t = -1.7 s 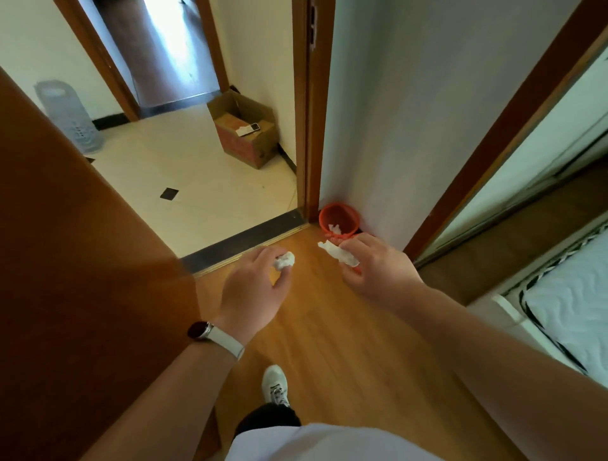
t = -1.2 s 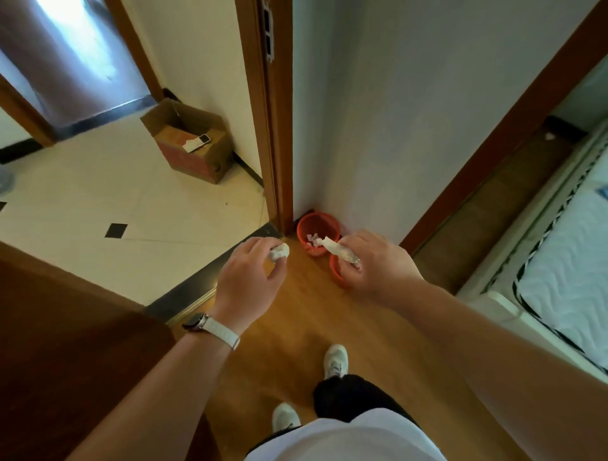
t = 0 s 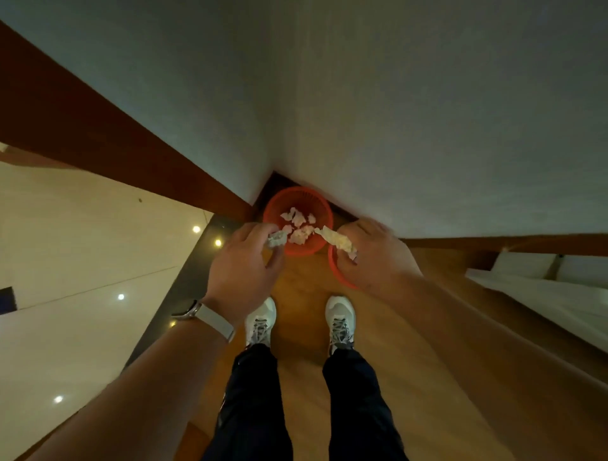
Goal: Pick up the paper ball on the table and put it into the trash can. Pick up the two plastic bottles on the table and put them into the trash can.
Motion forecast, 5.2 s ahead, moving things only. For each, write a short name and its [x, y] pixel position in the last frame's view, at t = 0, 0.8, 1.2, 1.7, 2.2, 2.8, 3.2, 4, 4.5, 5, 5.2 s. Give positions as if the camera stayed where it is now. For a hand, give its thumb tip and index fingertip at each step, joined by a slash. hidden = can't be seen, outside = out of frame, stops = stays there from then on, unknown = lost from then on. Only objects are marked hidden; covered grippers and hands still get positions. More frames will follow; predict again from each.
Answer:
left hand: [280, 247]/[278, 230] [283, 238]/[282, 221] [282, 233]/[285, 210] [264, 278]/[278, 229] unknown
right hand: [340, 250]/[338, 234] [310, 235]/[314, 224] [308, 231]/[318, 212] [283, 308]/[318, 259] unknown

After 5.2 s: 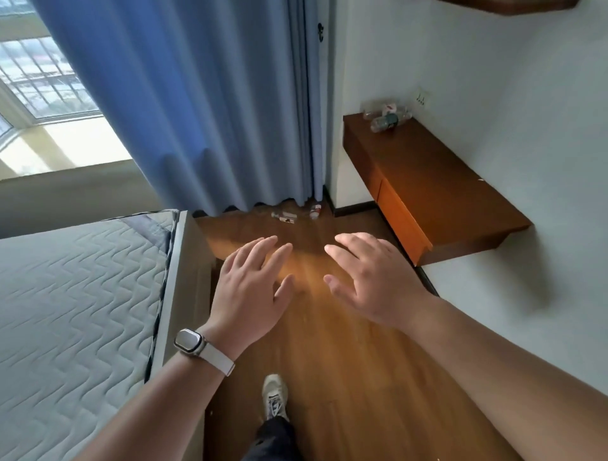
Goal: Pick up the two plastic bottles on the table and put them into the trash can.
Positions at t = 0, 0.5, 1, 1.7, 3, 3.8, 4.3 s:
clear bottle with white and red label: [382, 110] [382, 110] [382, 110] [382, 110] [390, 103] [399, 96] [419, 101]
clear bottle with dark green label: [388, 121] [388, 121] [388, 121] [388, 121] [392, 116] [404, 110] [415, 123]
left hand: [289, 275]/[284, 248] [284, 174]/[285, 159] [306, 133]/[308, 123] [364, 86]/[367, 78] [383, 104]/[383, 102] [386, 100]/[391, 97] [402, 103]/[413, 100]
right hand: [328, 273]/[332, 249] [307, 168]/[315, 160] [331, 124]/[339, 123] [382, 80]/[389, 82] [389, 108]/[405, 111] [396, 103]/[414, 107] [405, 114]/[425, 116]

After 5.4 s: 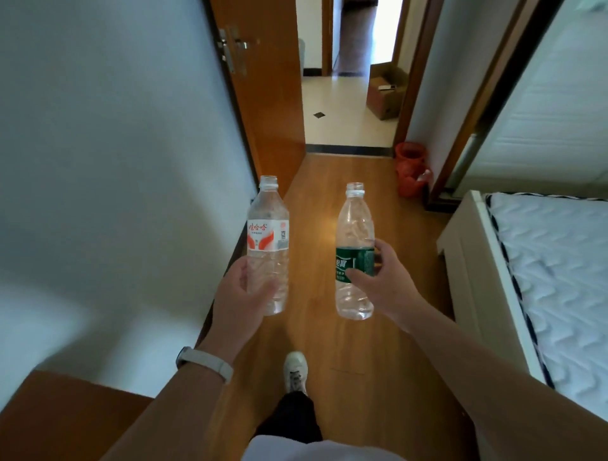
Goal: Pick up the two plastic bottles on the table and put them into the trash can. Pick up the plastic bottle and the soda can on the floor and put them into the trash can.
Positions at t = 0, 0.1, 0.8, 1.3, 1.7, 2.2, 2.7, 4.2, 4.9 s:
clear bottle with white and red label: [268, 244] [276, 220] [317, 115] [374, 81] [407, 57] [413, 60] [418, 79] [418, 157] [423, 137]
clear bottle with dark green label: [354, 255] [359, 236] [382, 135] [427, 105] [455, 75] [451, 72] [446, 81] [428, 155] [427, 155]
left hand: [280, 280]/[272, 260] [288, 254]/[278, 237] [322, 144]/[315, 131] [372, 104]/[368, 92] [405, 80]/[401, 67] [409, 77]/[407, 72] [412, 92]/[410, 91] [410, 164]/[409, 163] [414, 129]/[420, 128]
right hand: [344, 270]/[364, 239] [348, 250]/[370, 223] [374, 149]/[397, 138] [419, 114]/[438, 110] [446, 85]/[464, 80] [444, 83]/[461, 82] [437, 93]/[453, 93] [419, 165]/[432, 168] [428, 131]/[432, 138]

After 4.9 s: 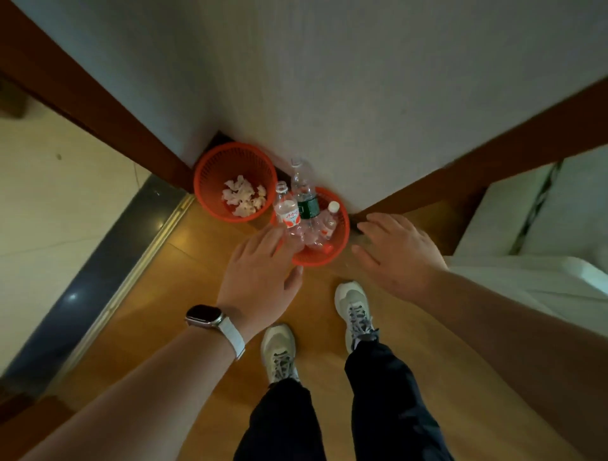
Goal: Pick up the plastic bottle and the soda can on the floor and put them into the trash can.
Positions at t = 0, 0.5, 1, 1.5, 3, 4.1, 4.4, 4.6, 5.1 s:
left hand: [298, 266]/[297, 236] outside unknown

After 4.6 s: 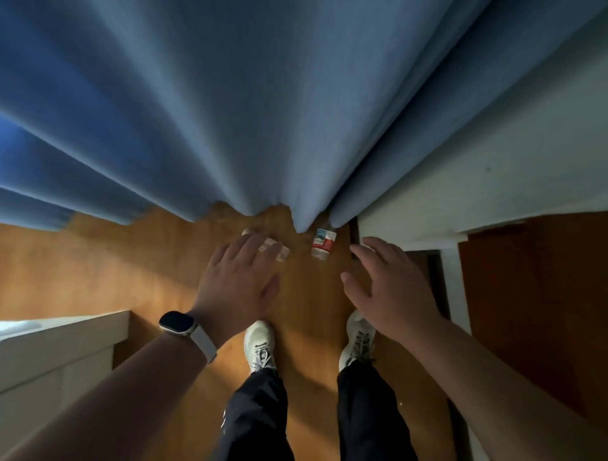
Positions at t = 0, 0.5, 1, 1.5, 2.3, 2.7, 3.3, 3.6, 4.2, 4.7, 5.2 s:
clear bottle with white cap and green neck band: [269, 246] [269, 246] [266, 248] [272, 270] [59, 380] outside hidden hidden hidden hidden hidden
red-capped bottle with landscape label: [324, 241] [324, 241] [324, 236] [312, 260] [126, 309] outside hidden hidden hidden hidden hidden
left hand: [272, 280]/[276, 245] [283, 265]/[281, 247] [271, 261]/[276, 243] [275, 280]/[265, 261] [86, 397]/[12, 395] outside unknown
right hand: [345, 272]/[353, 244] [316, 252]/[324, 238] [316, 246]/[332, 239] [313, 266]/[320, 257] [143, 326]/[146, 287] outside unknown

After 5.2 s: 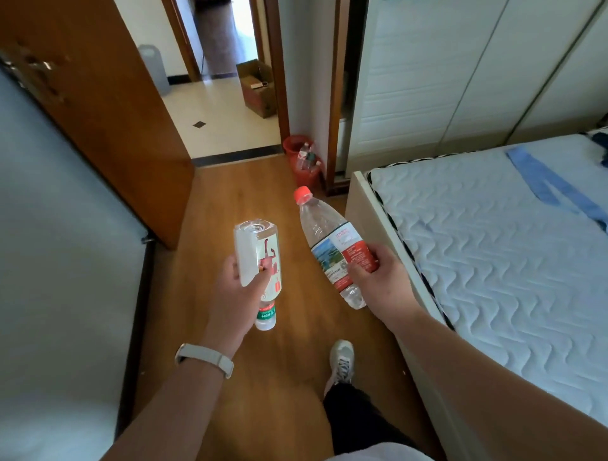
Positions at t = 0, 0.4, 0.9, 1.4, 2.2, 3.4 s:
clear bottle with white cap and green neck band: [259, 269] [275, 163] [257, 117] [229, 80] [268, 78] [299, 156]
red-capped bottle with landscape label: [337, 249] [330, 159] [305, 116] [269, 85] [296, 93] [300, 161]
left hand: [270, 266]/[256, 252] [285, 160]/[271, 155] [264, 118]/[252, 114] [233, 79]/[225, 77] [271, 79]/[267, 77] [296, 159]/[297, 155]
right hand: [347, 262]/[355, 246] [337, 162]/[343, 155] [308, 120]/[315, 114] [269, 87]/[279, 83] [297, 94]/[304, 92] [303, 158]/[305, 158]

